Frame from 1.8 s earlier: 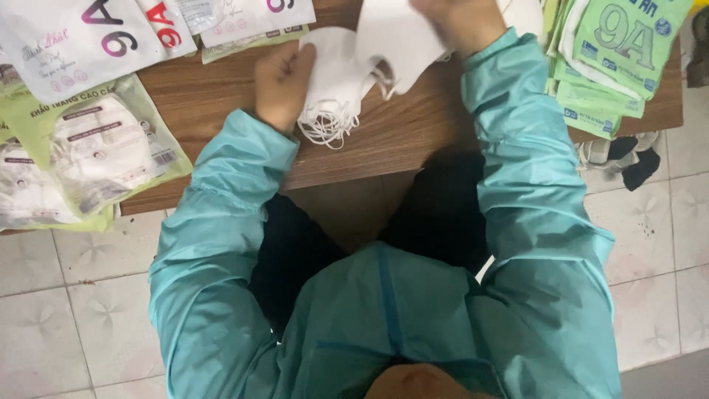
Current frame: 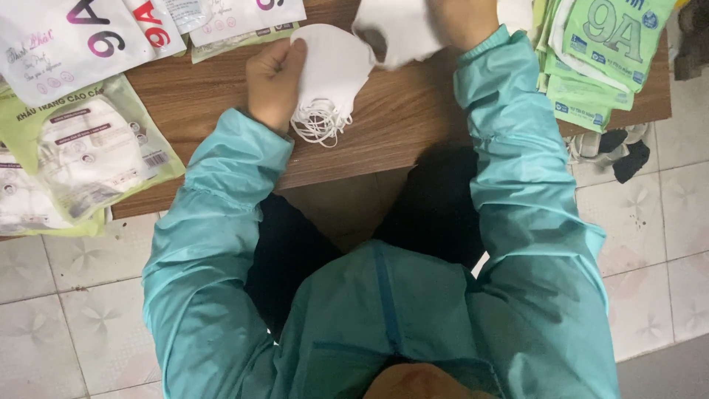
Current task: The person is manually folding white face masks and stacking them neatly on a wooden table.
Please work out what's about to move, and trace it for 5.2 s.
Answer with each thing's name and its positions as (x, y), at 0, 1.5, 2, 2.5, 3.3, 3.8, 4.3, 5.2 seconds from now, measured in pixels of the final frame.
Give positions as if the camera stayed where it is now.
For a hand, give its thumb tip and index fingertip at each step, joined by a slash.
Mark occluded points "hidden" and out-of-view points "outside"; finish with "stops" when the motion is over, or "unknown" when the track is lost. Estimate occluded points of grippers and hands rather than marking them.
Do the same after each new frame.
white face mask: (399, 24) (340, 69) (339, 67) (324, 67) hidden hidden hidden hidden
white face mask: hidden (425, 21) (399, 35) (377, 46) (342, 66) (340, 65) (328, 69) hidden
white face mask: hidden hidden hidden hidden hidden hidden (392, 36) (343, 73)
left hand: (300, 42)/(303, 69) (305, 43)/(319, 42) (305, 42)/(319, 42) (303, 42)/(313, 36) (309, 45)/(320, 43) (307, 44)/(319, 42) (305, 46)/(317, 45) (314, 54)/(314, 31)

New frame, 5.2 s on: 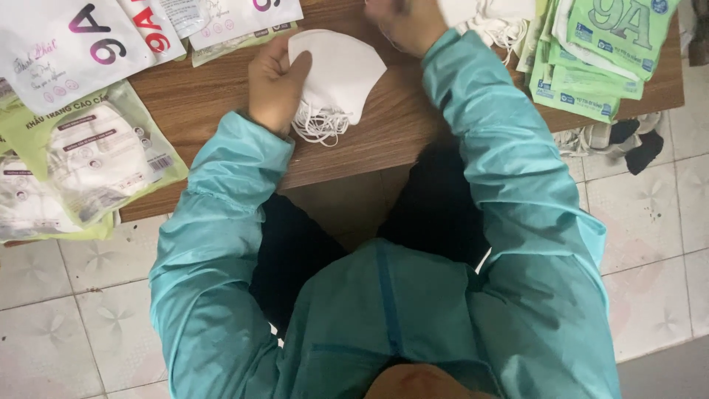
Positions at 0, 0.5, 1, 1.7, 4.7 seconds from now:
left hand: (308, 53)/(307, 30) (308, 59)/(320, 49) stops

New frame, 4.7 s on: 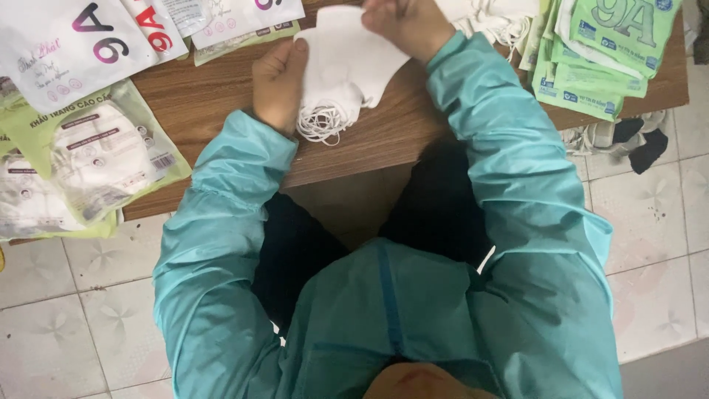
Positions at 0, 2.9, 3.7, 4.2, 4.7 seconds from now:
white face mask: hidden (377, 28) (347, 76) (349, 76) (329, 78)
left hand: (302, 43)/(318, 54) (309, 49)/(323, 57) stops
right hand: (358, 18)/(361, 14) outside (360, 10)/(360, 17) unknown

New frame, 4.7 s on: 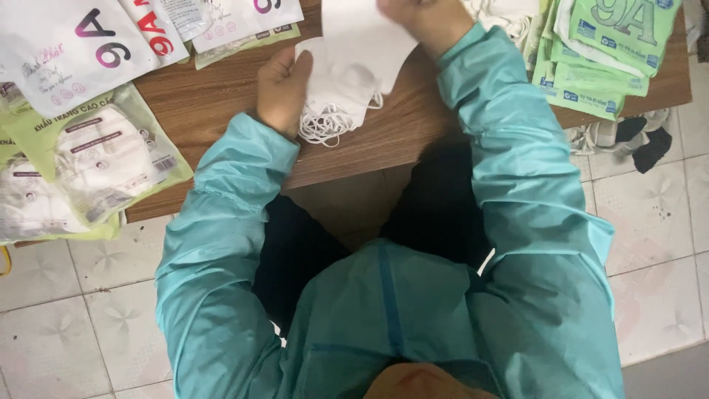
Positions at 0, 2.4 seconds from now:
left hand: (308, 54)/(321, 50) (287, 42)/(296, 33)

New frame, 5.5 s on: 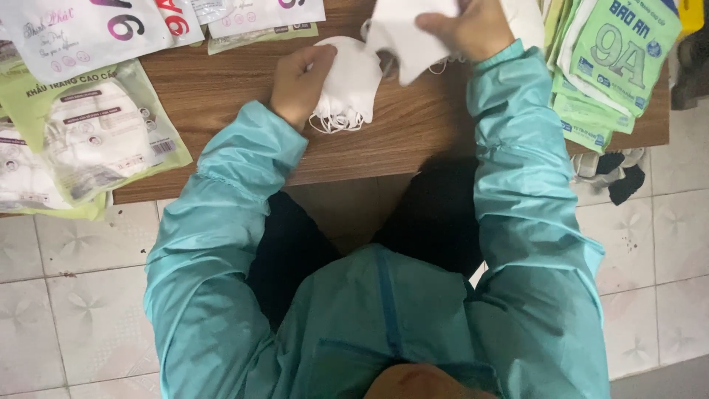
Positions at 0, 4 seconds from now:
left hand: (332, 50)/(339, 54) (327, 49)/(324, 77)

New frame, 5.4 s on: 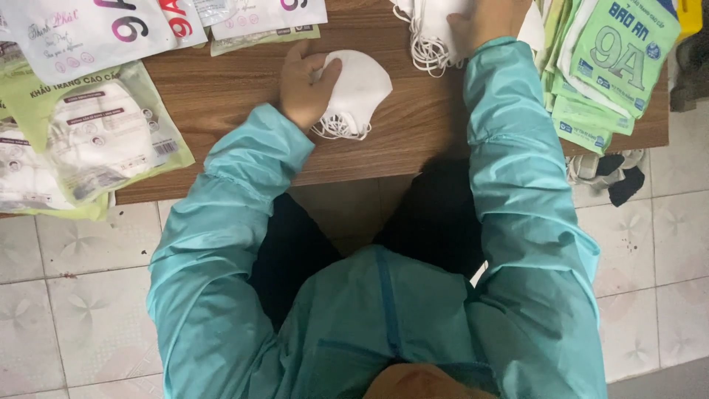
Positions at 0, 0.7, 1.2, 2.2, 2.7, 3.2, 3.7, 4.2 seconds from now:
white face mask: (441, 20) (422, 26) (408, 31) (360, 79) stops
white face mask: hidden hidden hidden hidden (443, 20) (443, 13) (444, 16) (410, 23)
left hand: (335, 61)/(339, 66) (334, 53)/(345, 56) stops

